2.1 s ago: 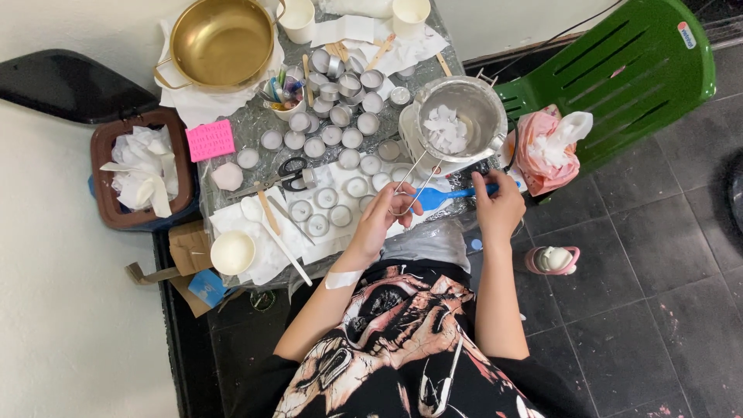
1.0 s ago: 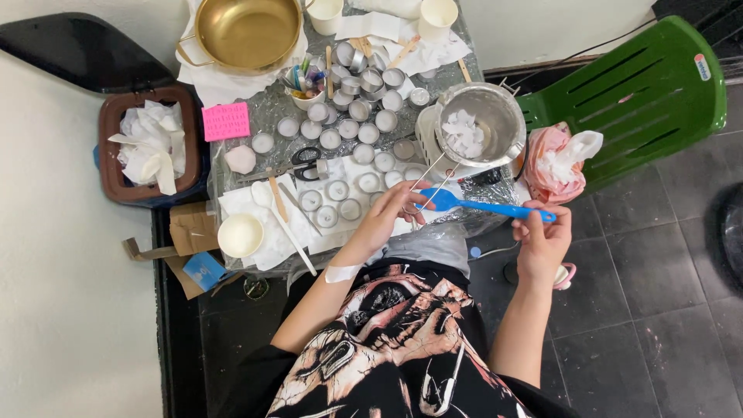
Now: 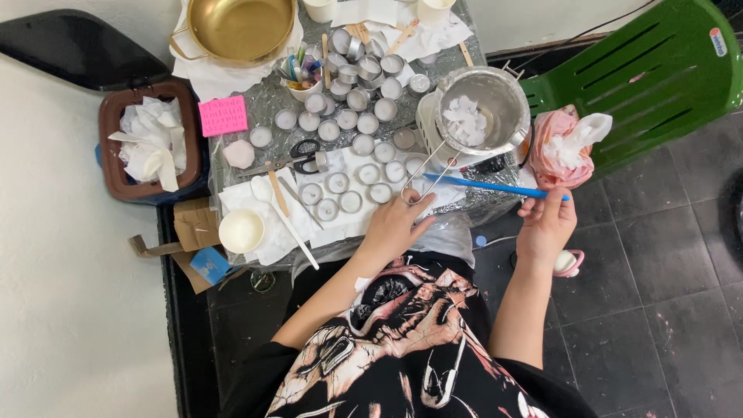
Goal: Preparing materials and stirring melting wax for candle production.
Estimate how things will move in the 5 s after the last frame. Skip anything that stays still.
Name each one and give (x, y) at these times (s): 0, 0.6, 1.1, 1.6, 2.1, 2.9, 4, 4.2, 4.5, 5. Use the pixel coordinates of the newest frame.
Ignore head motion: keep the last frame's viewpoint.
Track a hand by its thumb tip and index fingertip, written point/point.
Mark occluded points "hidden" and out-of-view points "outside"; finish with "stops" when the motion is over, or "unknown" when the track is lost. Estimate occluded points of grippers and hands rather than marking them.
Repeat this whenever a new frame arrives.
blue silicone spatula: (493, 187) (531, 218) (510, 217) (512, 221) (509, 207) (517, 179) (494, 190) (495, 191) (496, 192) (541, 182)
left hand: (432, 220)/(432, 198) (436, 236)/(435, 224) (453, 200)/(457, 184) (447, 184)/(446, 177) (440, 160)/(437, 157) (453, 154)/(452, 144) (451, 179)/(453, 185) (446, 177)/(452, 182) (441, 177)/(448, 180) (460, 127)/(454, 127)
right hand: (560, 189)/(545, 189) (639, 226)/(611, 222) (624, 251)/(585, 245) (608, 261)/(572, 250) (602, 249)/(573, 239) (577, 219)/(561, 218) (578, 231)/(556, 229) (580, 235)/(559, 230) (582, 237)/(561, 232) (627, 247)/(597, 242)

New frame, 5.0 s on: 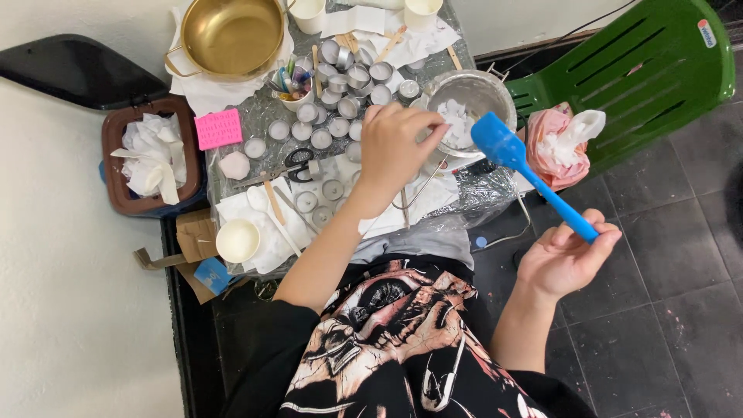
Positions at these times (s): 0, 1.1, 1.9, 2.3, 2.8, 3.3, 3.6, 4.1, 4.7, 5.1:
blue silicone spatula: (532, 176) (511, 119) (503, 119) (499, 121) (509, 116) (507, 124) (493, 115) (507, 79) (510, 96) (504, 107)
steel melting pot with wire handle: (469, 114) (462, 120) (460, 120) (457, 120) (458, 120) (455, 120) (457, 120) (464, 119) (469, 124) (466, 117)
left hand: (444, 126)/(438, 126) (423, 194)/(423, 166) (420, 191)/(414, 155) (418, 190)/(414, 155) (417, 189)/(413, 154) (416, 189)/(411, 154) (421, 192)/(416, 151) (427, 178)/(407, 170) (451, 186)/(451, 185) (451, 179)/(456, 182)
right hand: (620, 238)/(590, 234) (552, 97)/(554, 100) (546, 96)/(545, 98) (536, 100)/(542, 103) (559, 96)/(557, 101) (540, 112)/(550, 115) (519, 100)/(534, 100) (529, 54)/(542, 48) (513, 80)/(529, 75) (495, 93)/(509, 87)

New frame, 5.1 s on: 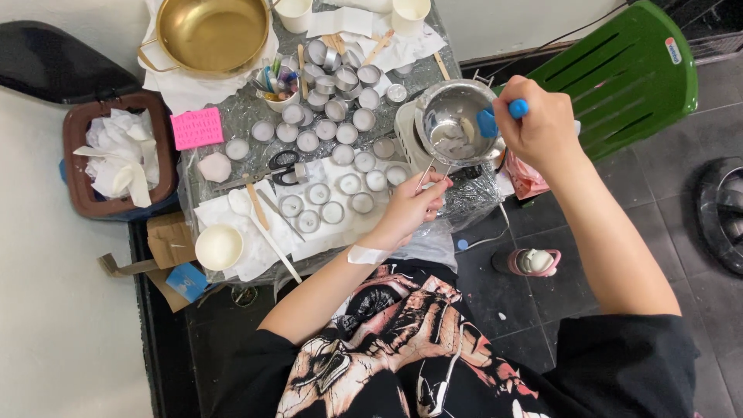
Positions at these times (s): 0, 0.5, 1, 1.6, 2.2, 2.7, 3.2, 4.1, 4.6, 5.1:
blue silicone spatula: (502, 116) (500, 109) (509, 112) (521, 115) (539, 92) (476, 78) (478, 108) (498, 124) (485, 136) (513, 131)
steel melting pot with wire handle: (461, 123) (459, 121) (457, 120) (460, 120) (467, 130) (471, 136) (464, 135) (457, 128) stops
left hand: (445, 184)/(449, 187) (446, 183)/(450, 184) (451, 180)/(454, 181) (446, 180)/(447, 181) (411, 149)/(394, 128) (406, 128)/(388, 130) (399, 126)/(382, 133) (406, 173)/(392, 160) (409, 185)/(402, 148) (416, 188)/(404, 153)
right hand: (493, 101)/(508, 97) (492, 80)/(503, 86) (521, 76)/(524, 88) (571, 77)/(565, 85) (589, 53)/(584, 57) (490, 43)/(487, 44) (505, 87)/(482, 96) (535, 109)/(528, 114) (508, 126)/(503, 128) (536, 112)/(524, 119)

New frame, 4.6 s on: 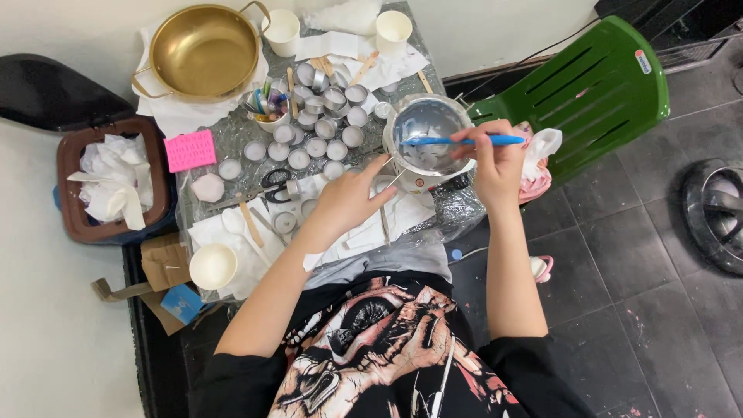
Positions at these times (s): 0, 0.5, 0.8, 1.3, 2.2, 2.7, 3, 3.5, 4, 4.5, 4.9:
blue silicone spatula: (464, 140) (491, 135) (480, 121) (482, 135) (509, 161) (509, 161) (506, 161) (477, 159) (467, 141) (460, 141) (486, 145)
right hand: (486, 130)/(481, 132) (511, 115)/(500, 122) (492, 110)/(485, 115) (505, 116)/(497, 125) (568, 175)/(545, 167) (569, 174)/(544, 165) (563, 172)/(539, 165) (513, 148)/(496, 152) (486, 131)/(477, 135) (492, 127)/(484, 134) (507, 124)/(496, 130)

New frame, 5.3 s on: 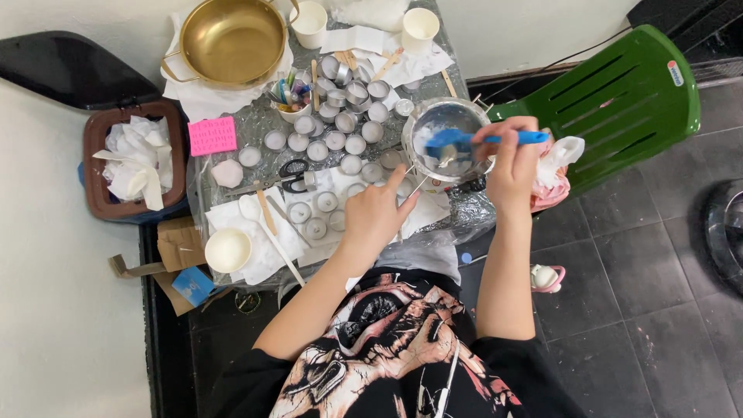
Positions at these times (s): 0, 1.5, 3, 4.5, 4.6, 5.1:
blue silicone spatula: (485, 139) (504, 143) (478, 133) (532, 133) (510, 135) (519, 129)
steel melting pot with wire handle: (450, 139) (452, 140) (452, 137) (464, 139) stops
left hand: (417, 197)/(402, 166) (419, 197)/(402, 165) (417, 190)/(404, 159) (447, 211)/(448, 209) stops
right hand: (517, 127)/(505, 134) (532, 120)/(521, 127) (494, 130)/(492, 127) (541, 94)/(535, 115) (526, 97)/(522, 121) (538, 108)/(529, 119)

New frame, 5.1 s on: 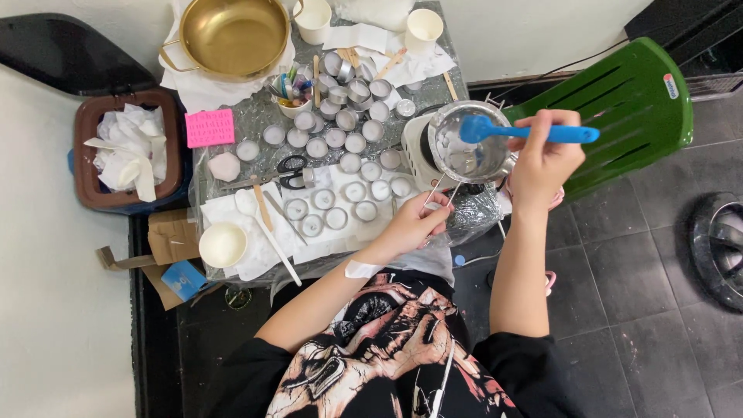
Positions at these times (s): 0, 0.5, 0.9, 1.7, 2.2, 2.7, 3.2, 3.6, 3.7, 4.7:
blue silicone spatula: (522, 132) (509, 139) (504, 139) (507, 150) (494, 138) (514, 127) (498, 139) (518, 148) (520, 154) (530, 157)
left hand: (449, 210)/(450, 209) (446, 209)/(446, 209) (441, 207)/(443, 210) (439, 205)/(443, 209) (437, 204)/(440, 209) stops
right hand: (542, 112)/(533, 123) (518, 127)/(523, 123) (509, 132)/(516, 126) (515, 133)/(517, 135) (512, 121)/(515, 125) (520, 113)/(523, 115) (511, 119)/(515, 123) (519, 132)/(521, 136) (526, 133)/(527, 137) (548, 130)/(539, 141)

